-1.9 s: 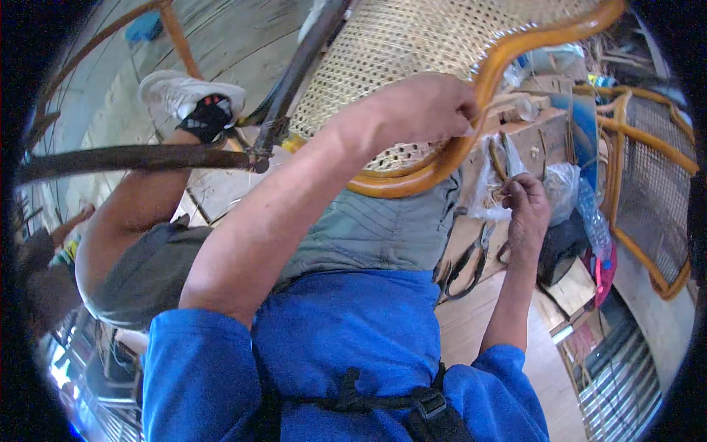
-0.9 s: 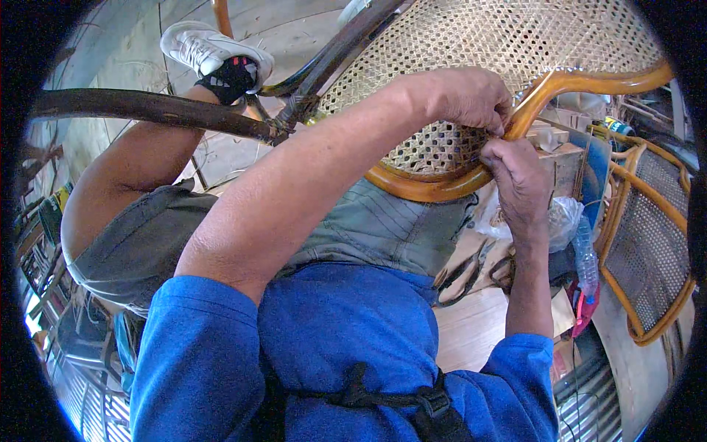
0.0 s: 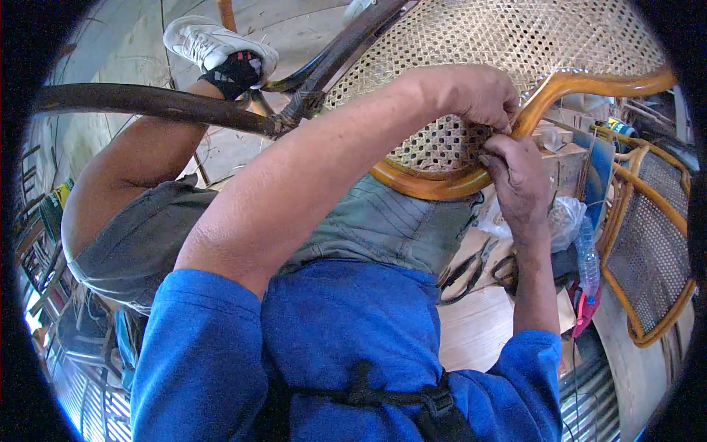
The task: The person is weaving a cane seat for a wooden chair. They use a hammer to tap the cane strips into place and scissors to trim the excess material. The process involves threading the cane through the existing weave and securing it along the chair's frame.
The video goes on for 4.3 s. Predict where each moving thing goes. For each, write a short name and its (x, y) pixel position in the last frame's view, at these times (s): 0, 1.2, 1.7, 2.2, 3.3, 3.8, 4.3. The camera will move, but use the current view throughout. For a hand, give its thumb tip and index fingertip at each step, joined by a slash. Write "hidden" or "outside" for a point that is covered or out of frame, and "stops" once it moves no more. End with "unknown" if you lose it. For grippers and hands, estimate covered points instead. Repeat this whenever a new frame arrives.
thin pale cane strip: (527, 104) (572, 138) (556, 127) (555, 125) (542, 127) (542, 124) (531, 121)
left hand: (507, 132)/(502, 123) (530, 140)/(530, 139) (521, 136)/(515, 130) (518, 143)/(519, 135) (503, 144)/(504, 136) stops
right hand: (490, 159)/(490, 147) (496, 167)/(489, 155) (493, 168)/(487, 157) (516, 205)/(516, 201) (508, 248)/(513, 239) (505, 249)/(507, 240) (496, 252)/(490, 256)

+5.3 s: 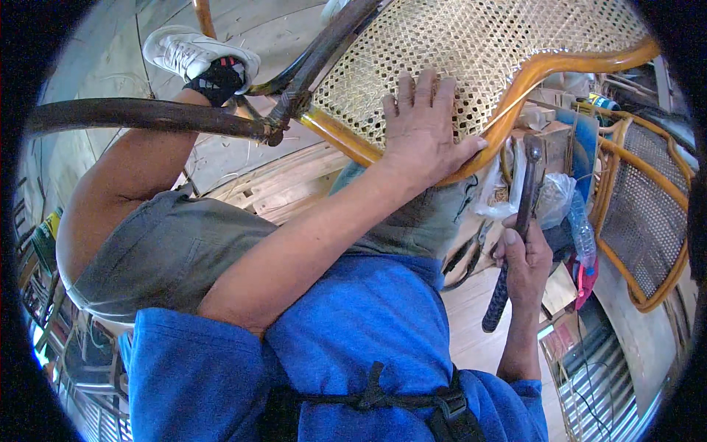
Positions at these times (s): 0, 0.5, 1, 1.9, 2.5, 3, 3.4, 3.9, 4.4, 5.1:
rattan chair with pale woven cane and dark legs: (411, 46) (410, 48) (408, 50) (409, 45) (391, 24) (393, 21) (399, 23) (378, 26) (392, 25) (392, 25)
hammer with dark grip: (521, 221) (494, 218) (485, 218) (494, 211) (534, 94) (515, 103) (525, 109) (525, 162) (548, 197) (548, 197)
thin pale cane strip: (503, 115) (496, 121) (493, 123) (493, 118) (475, 116) stops
left hand: (475, 140)/(446, 78) (436, 160)/(418, 104) (432, 159)/(417, 109) (421, 159)/(406, 105) unknown
right hand: (506, 232)/(506, 226) (482, 227)/(487, 219) (473, 224)/(478, 218) (484, 205)/(490, 198) (535, 58)/(534, 72) (513, 69)/(506, 88) (522, 72)/(515, 96) (521, 128)/(517, 151) (475, 230)/(477, 225) (493, 199)/(495, 198)

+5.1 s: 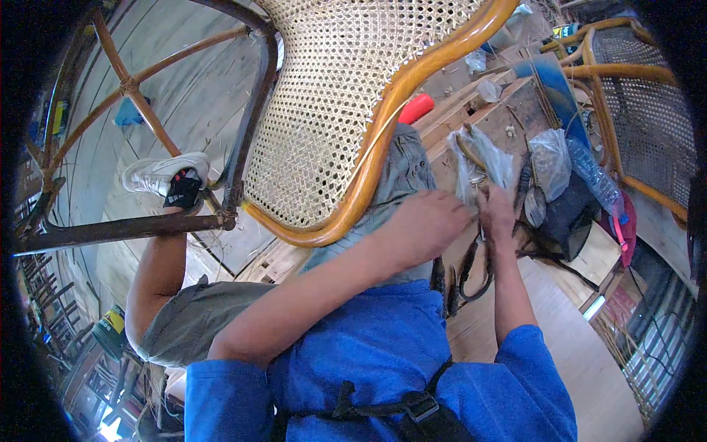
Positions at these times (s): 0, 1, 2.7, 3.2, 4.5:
black-handled scissors: (476, 263) (476, 263) (490, 243) (484, 206) (469, 224)
left hand: (453, 228)/(457, 215) (477, 170)/(479, 181) (467, 189)/(470, 192) (479, 192)/(478, 189) (464, 183)/(459, 183)
right hand: (482, 193)/(485, 191) (485, 178)/(481, 181) (485, 229)/(491, 227) (486, 186)/(492, 175) (462, 206)/(466, 204)

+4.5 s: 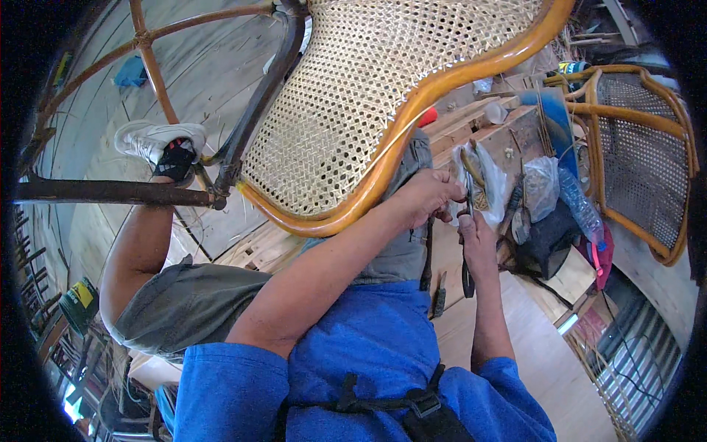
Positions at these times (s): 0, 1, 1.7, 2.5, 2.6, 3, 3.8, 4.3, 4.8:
black-handled scissors: (468, 232) (474, 249) (449, 272) (449, 272) (449, 272) (442, 276) (455, 262) (458, 239) (458, 274)
right hand: (462, 215)/(462, 214) (462, 241)/(470, 244) (474, 194)/(472, 189) (478, 192)/(473, 190) (475, 198)/(469, 197) (450, 273)/(456, 263) (453, 239)/(449, 241) (459, 205)/(456, 216) (456, 252)/(456, 255)

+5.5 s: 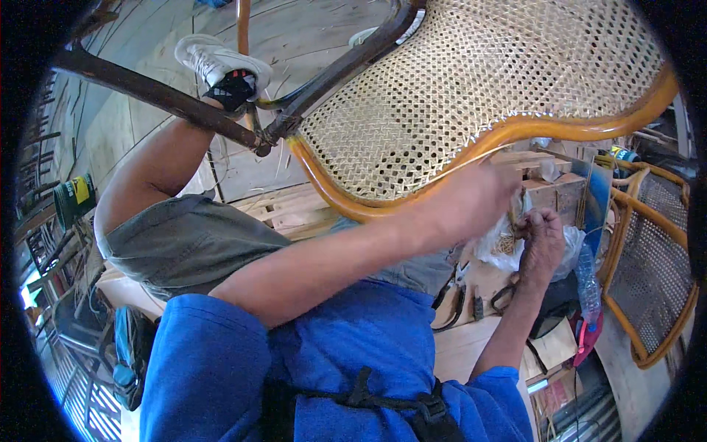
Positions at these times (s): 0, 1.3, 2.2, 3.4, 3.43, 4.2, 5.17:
rattan chair with pale woven cane and dark legs: (407, 72) (395, 75) (399, 75) (399, 69) (400, 70) (390, 78) (373, 68)
thin pale cane strip: (458, 168) (466, 141) (498, 151) (506, 148) (506, 149) (496, 154) (459, 184)
left hand: (508, 201)/(506, 192) (458, 161)/(453, 157) (473, 166)/(468, 162) (480, 162)/(481, 157) (479, 162)/(480, 157) (485, 157)/(475, 153) (344, 148)/(350, 157)
right hand: (533, 213)/(533, 213) (441, 184)/(441, 178) (441, 185)/(439, 176) (446, 195)/(439, 183) (447, 195)/(439, 184) (456, 194)/(444, 184) (449, 193)/(442, 185)

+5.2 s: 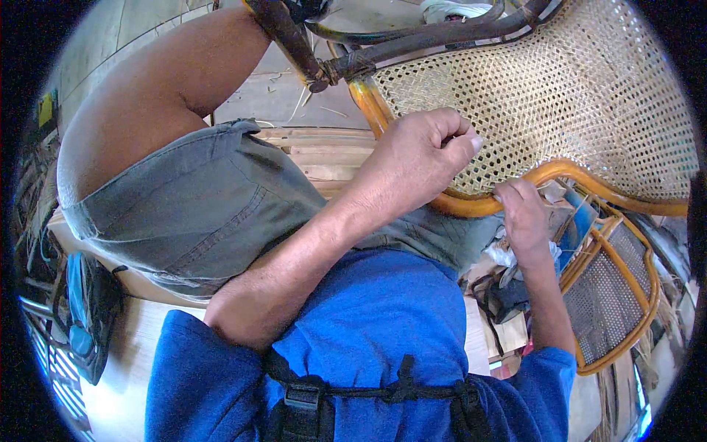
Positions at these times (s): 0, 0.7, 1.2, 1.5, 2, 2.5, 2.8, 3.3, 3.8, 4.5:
rattan chair with pale woven cane and dark legs: (503, 72) (512, 88) (538, 99) (538, 99) (519, 94) (513, 93) (508, 91) (496, 79) (518, 95) (518, 95)
thin pale cane strip: (508, 192) (512, 185) (524, 183) stops
left hand: (475, 143)/(463, 148) (457, 119)/(470, 152) (416, 99)/(490, 151) (408, 78)/(437, 100) (423, 142)/(413, 146) (420, 154)/(404, 161) (423, 154)/(409, 163) (419, 151)/(407, 158) (489, 179)/(479, 178) (518, 243)/(512, 247)
right hand: (504, 200)/(500, 191) (527, 187)/(527, 180) (484, 193)/(488, 183) (534, 228)/(534, 221) (479, 255)/(477, 251) (503, 245)/(506, 241) (497, 245)/(505, 240) (499, 247)/(499, 243) (508, 255)/(506, 252) (519, 254)/(518, 250)

